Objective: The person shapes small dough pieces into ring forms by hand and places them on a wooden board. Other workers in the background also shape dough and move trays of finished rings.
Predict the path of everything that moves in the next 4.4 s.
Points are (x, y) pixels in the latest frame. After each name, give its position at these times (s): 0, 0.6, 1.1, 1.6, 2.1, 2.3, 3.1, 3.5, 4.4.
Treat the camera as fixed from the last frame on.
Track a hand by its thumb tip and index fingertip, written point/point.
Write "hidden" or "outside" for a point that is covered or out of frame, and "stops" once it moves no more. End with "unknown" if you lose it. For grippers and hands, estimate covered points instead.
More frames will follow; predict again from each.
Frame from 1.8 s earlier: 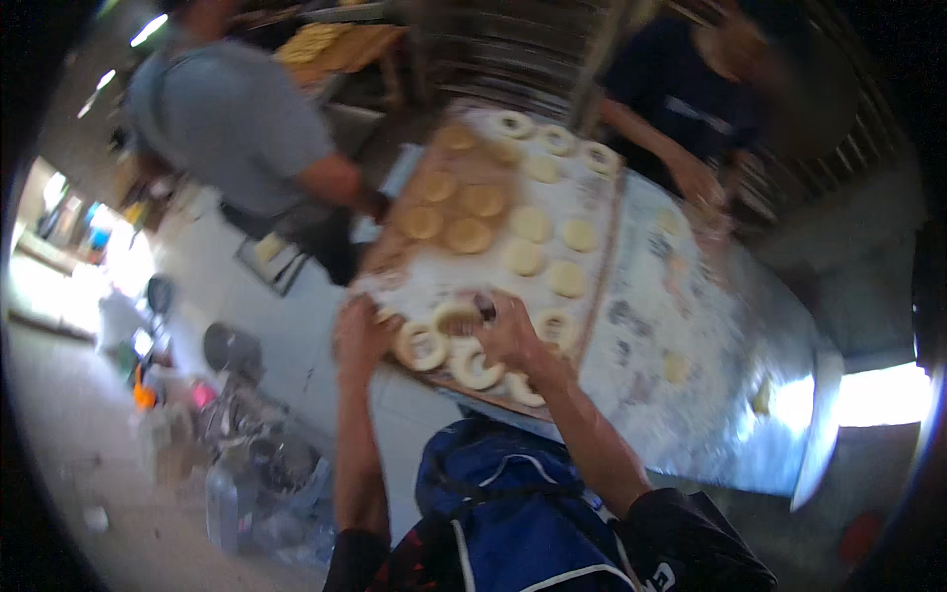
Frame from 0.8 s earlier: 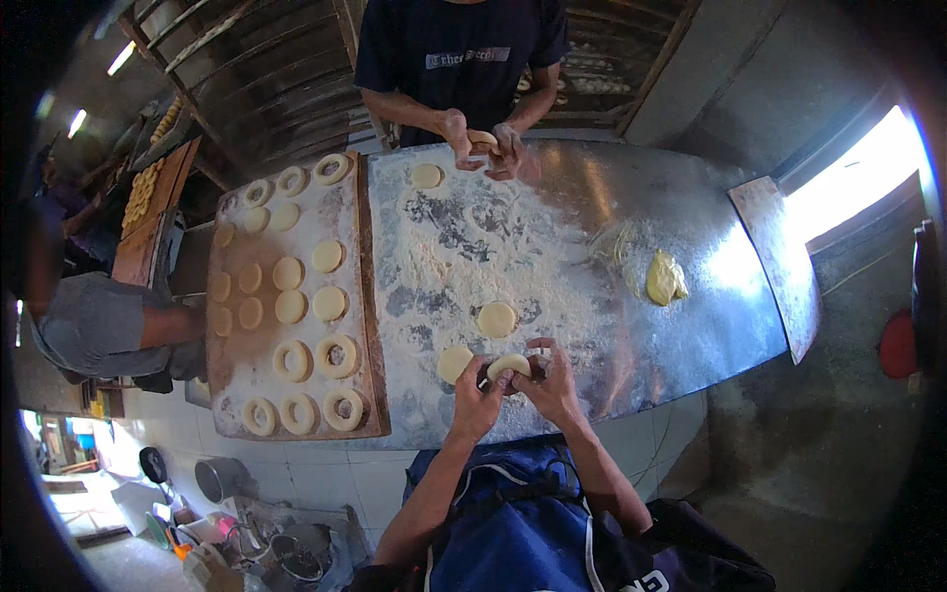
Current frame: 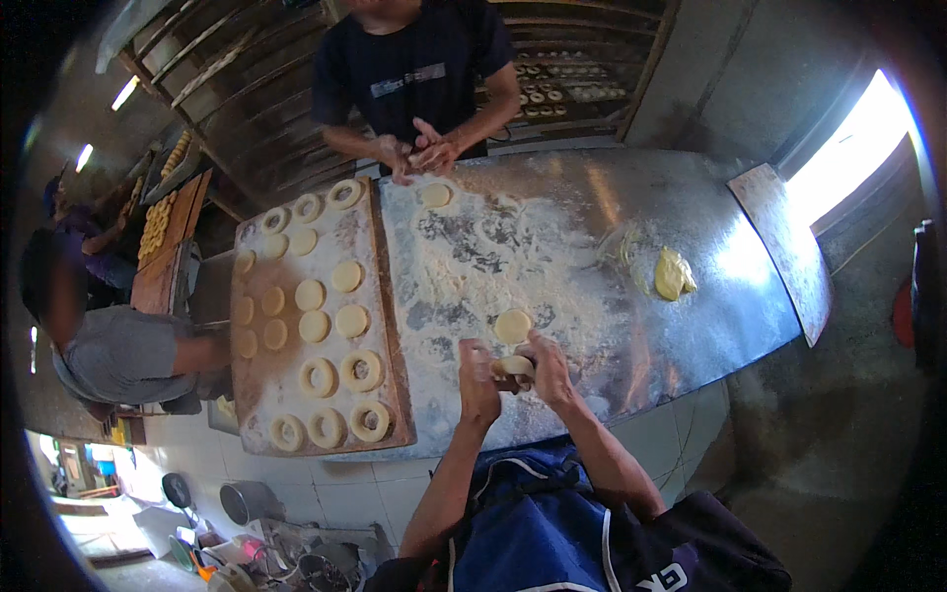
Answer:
pale dough piece: (513, 366) (436, 390) (369, 406) (280, 401) (293, 385) (283, 388) stops
pale dough piece: (476, 371) (476, 371) (476, 371) (476, 371) (476, 371) (476, 371) (498, 366) (497, 373) (399, 387)
left hand: (495, 357)/(488, 350) (409, 375)/(421, 388) (336, 392)/(351, 405) (259, 401)/(274, 405) (280, 383)/(272, 382) (283, 375)/(270, 372) (495, 371)/(483, 358) (494, 375)/(484, 360) (355, 377)/(379, 385)
right hand: (526, 333)/(512, 367) (437, 377)/(440, 381) (380, 392)/(381, 391) (277, 406)/(280, 392) (386, 389)/(387, 353) (494, 367)/(505, 344) (505, 375)/(508, 338) (512, 337)/(506, 352) (405, 362)/(407, 371)

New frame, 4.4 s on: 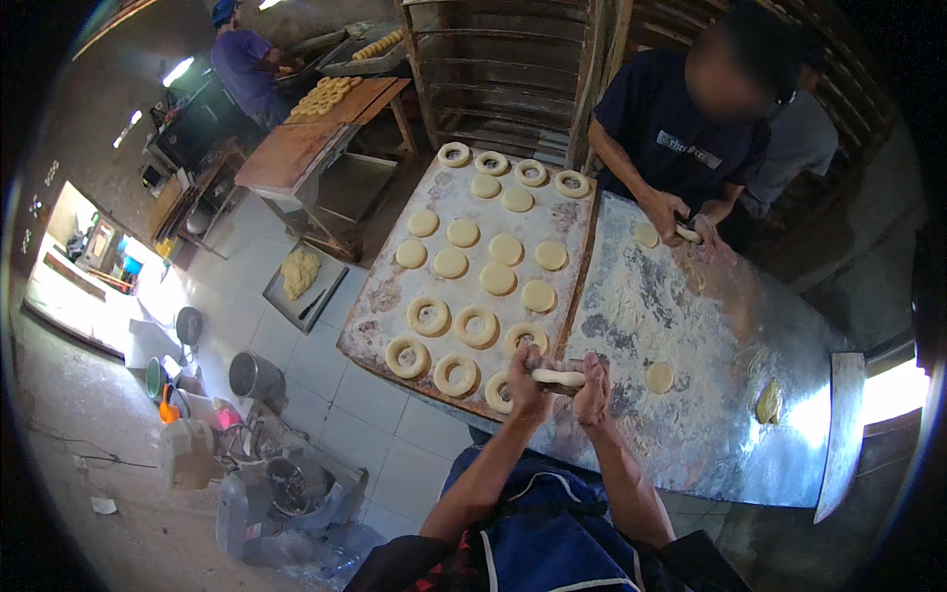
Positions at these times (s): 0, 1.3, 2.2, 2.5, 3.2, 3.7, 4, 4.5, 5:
pale dough piece: (559, 377) (363, 335) stops
pale dough piece: (660, 376) (660, 376) (649, 378) (662, 388) (658, 394) (629, 385) (598, 373) (556, 369) (483, 344)
left hand: (524, 347)/(542, 366) (333, 324)/(331, 328) (620, 376)/(618, 366) (655, 390)/(655, 382) (657, 391)/(655, 379) (620, 360)/(611, 375) (590, 356)/(587, 369) (526, 341)/(538, 359) (448, 321)/(466, 335)
right hand: (579, 360)/(566, 366) (369, 336)/(381, 299) (650, 381)/(665, 375) (659, 398)/(683, 376) (673, 382)/(654, 392) (644, 361)/(627, 394) (605, 357)/(596, 386) (568, 358)/(565, 381) (501, 331)/(507, 352)

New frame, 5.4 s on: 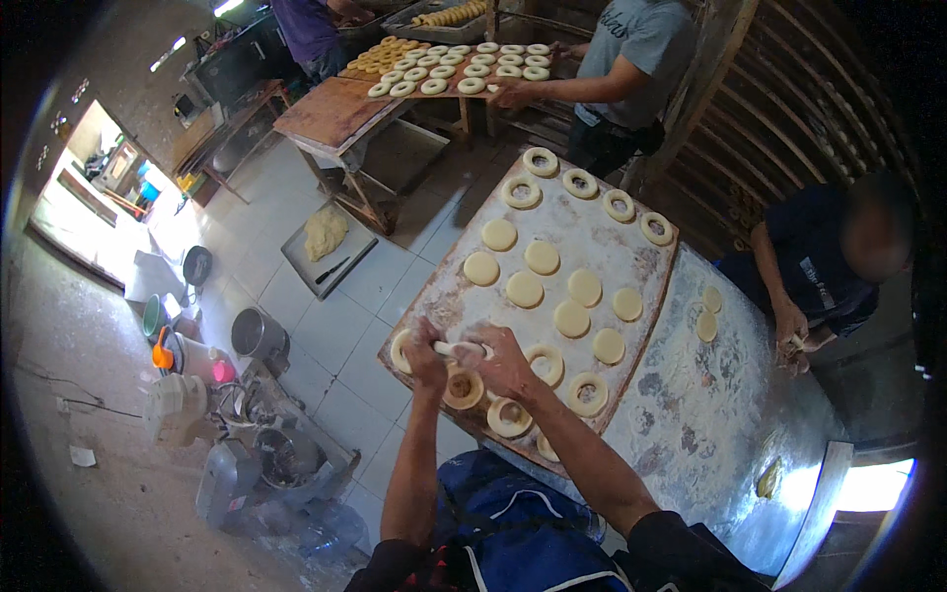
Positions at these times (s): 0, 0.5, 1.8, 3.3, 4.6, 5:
pale dough piece: (462, 349) (453, 312) stops
pale dough piece: (571, 318) (570, 319) (685, 449) (636, 431) (612, 350) (612, 353)
pale dough piece: (608, 345) (608, 345) (608, 345) (608, 345) (657, 425) (682, 437)
left hand: (417, 318)/(434, 336) (441, 306)/(432, 293) (690, 454)/(687, 442) (625, 395)/(629, 414) (638, 376)/(634, 359) (685, 448)/(683, 439)
right hand: (462, 347)/(470, 349) (550, 338)/(572, 312) (687, 457)/(704, 447) (666, 421)/(644, 438) (662, 429)/(675, 419) (684, 450)/(702, 430)

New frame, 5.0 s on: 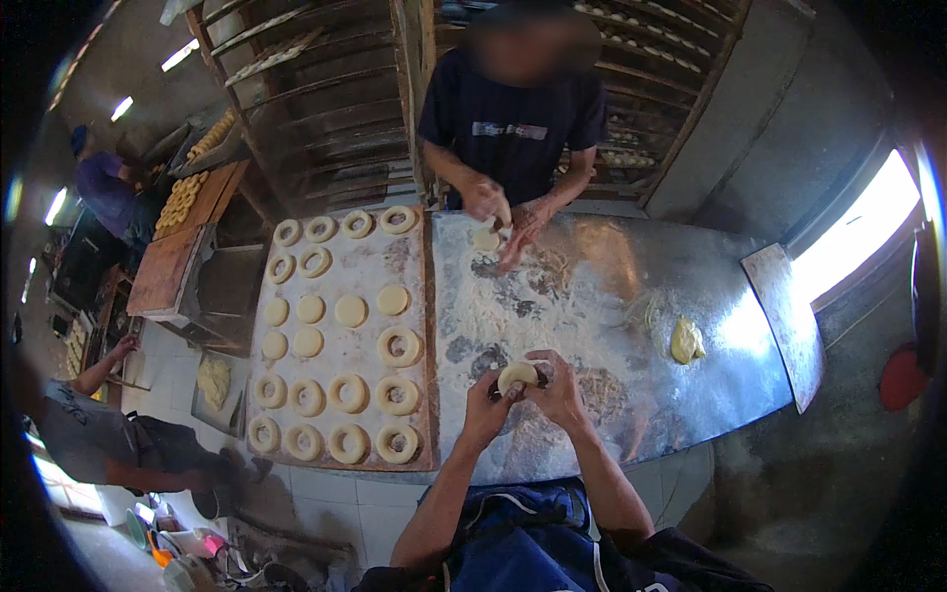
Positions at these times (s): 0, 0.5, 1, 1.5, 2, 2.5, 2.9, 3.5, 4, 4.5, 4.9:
pale dough piece: (518, 374) (554, 393) (542, 389) (503, 400) (450, 394) (347, 339) (352, 349) stops
pale dough piece: (308, 342) (308, 342) (308, 342) (308, 342) (308, 342) (308, 342) (308, 342) (304, 348) (550, 392) (554, 394) (578, 408)
pale dough piece: (274, 345) (274, 345) (274, 345) (274, 345) (274, 345) (274, 345) (274, 345) (276, 349) (483, 395) (491, 394) (491, 394)
left hand: (519, 384)/(516, 377) (548, 397)/(540, 376) (526, 375)/(528, 389) (481, 371)/(492, 389) (429, 370)/(440, 384) (335, 337)/(343, 345) (345, 343)/(339, 341) (283, 345)/(271, 346) (483, 398)/(469, 372) (555, 397)/(548, 395) (574, 413)/(569, 389)
right hand: (524, 386)/(531, 357) (557, 396)/(544, 372) (550, 366)/(544, 390) (500, 379)/(508, 404) (449, 379)/(467, 402) (349, 350)/(365, 330) (376, 351)/(382, 322) (311, 349)/(312, 335) (552, 392)/(565, 384) (557, 406)/(567, 389) (592, 397)/(577, 381)

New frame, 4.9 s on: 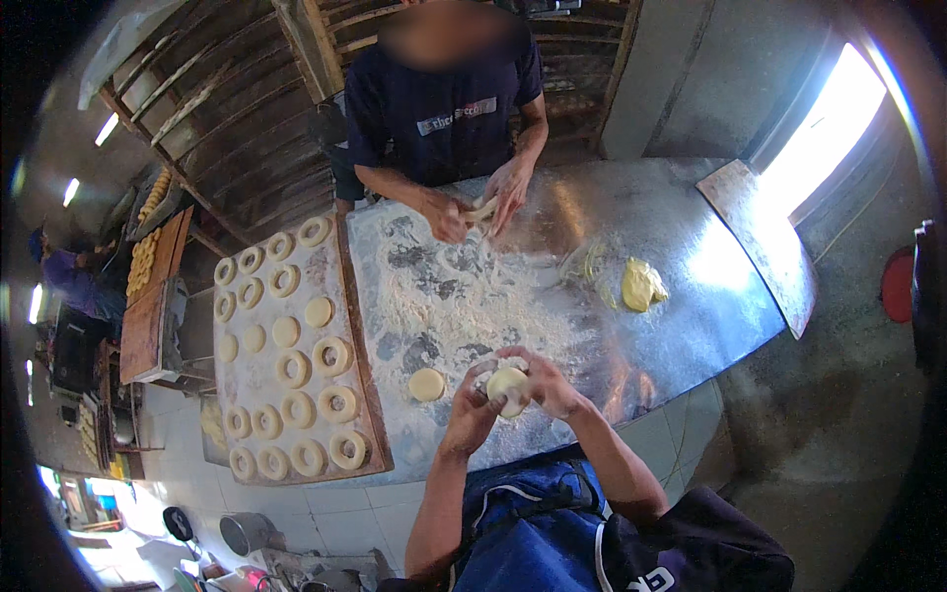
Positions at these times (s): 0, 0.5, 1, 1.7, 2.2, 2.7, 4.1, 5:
pale dough piece: (507, 388) (510, 372) (475, 385) (352, 396) (255, 377) stops
pale dough piece: (426, 385) (426, 385) (426, 385) (426, 385) (426, 385) (434, 385) (482, 368) (385, 407)
left hand: (507, 394)/(499, 367) (477, 356)/(497, 369) (454, 362)/(467, 378) (327, 385)/(345, 395) (251, 377)/(243, 377) (263, 368)/(249, 363) (469, 365)/(468, 362) (362, 392)/(378, 399)
right hand: (518, 375)/(504, 359) (523, 344)/(517, 376) (478, 369)/(483, 388) (337, 393)/(350, 394) (273, 376)/(277, 336) (448, 385)/(450, 365) (491, 354)/(483, 384) (381, 388)/(398, 405)

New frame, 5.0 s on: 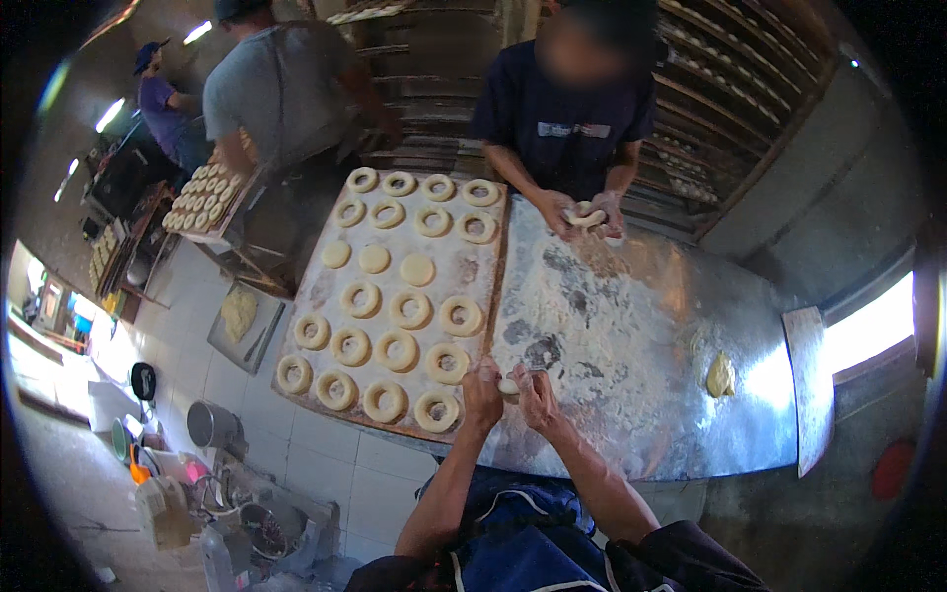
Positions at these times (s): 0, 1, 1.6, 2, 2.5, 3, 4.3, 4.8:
pale dough piece: (509, 386) (322, 291) stops
pale dough piece: (417, 268) (417, 268) (422, 274) (575, 381) (590, 388) (607, 393) (526, 371) (432, 294)
pale dough piece: (374, 258) (374, 258) (379, 261) (513, 353) (531, 379) stops
left hand: (492, 364)/(496, 376) (302, 279)/(297, 278) (376, 263)/(367, 256) (514, 354)/(504, 327) (587, 392)/(584, 380) (613, 404)/(612, 383) (506, 348)/(515, 357) (392, 277)/(404, 294)
right hand: (514, 368)/(511, 389) (357, 273)/(370, 240) (422, 272)/(432, 263) (581, 376)/(598, 361) (594, 401)/(604, 382) (631, 373)/(614, 391) (540, 347)/(534, 376) (428, 294)/(437, 277)

